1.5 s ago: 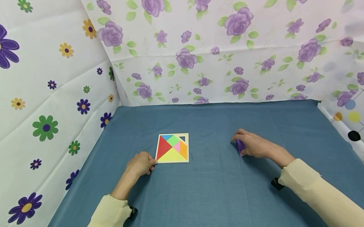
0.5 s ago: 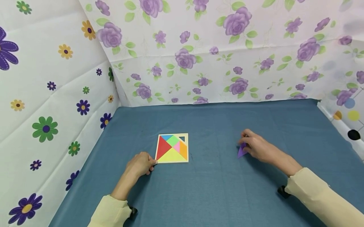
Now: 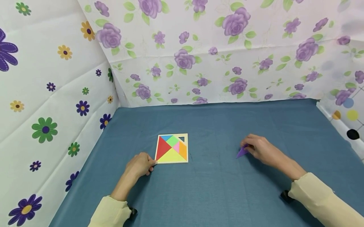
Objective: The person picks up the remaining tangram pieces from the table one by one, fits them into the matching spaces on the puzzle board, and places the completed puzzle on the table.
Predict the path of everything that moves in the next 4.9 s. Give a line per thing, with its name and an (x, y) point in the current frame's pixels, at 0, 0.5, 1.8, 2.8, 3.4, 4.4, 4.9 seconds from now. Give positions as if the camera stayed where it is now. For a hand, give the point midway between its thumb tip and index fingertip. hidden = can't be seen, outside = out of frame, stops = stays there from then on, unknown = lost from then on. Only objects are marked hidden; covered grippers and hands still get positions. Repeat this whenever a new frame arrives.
purple triangular tangram piece: (243, 151) (244, 152) (243, 151) (238, 149) (235, 149) (231, 149) (231, 147)
right hand: (239, 147) (242, 148) (242, 148) (234, 146) (230, 145) stops

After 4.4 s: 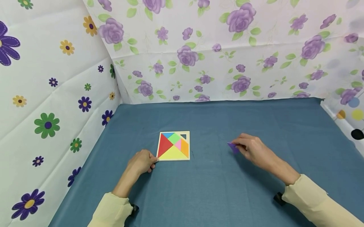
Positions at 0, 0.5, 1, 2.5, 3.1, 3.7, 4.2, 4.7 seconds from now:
purple triangular tangram piece: (234, 148) (233, 146) (229, 140) (213, 123) (206, 121) (200, 123) (193, 127) (188, 129)
right hand: (230, 145) (230, 143) (226, 137) (210, 119) (204, 117) (197, 119) (191, 121) (185, 124)

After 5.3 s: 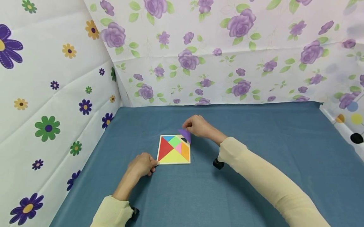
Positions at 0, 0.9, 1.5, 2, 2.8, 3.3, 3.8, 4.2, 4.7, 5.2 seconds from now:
right hand: (182, 128) (181, 131) (180, 132) (180, 132) (180, 133) stops

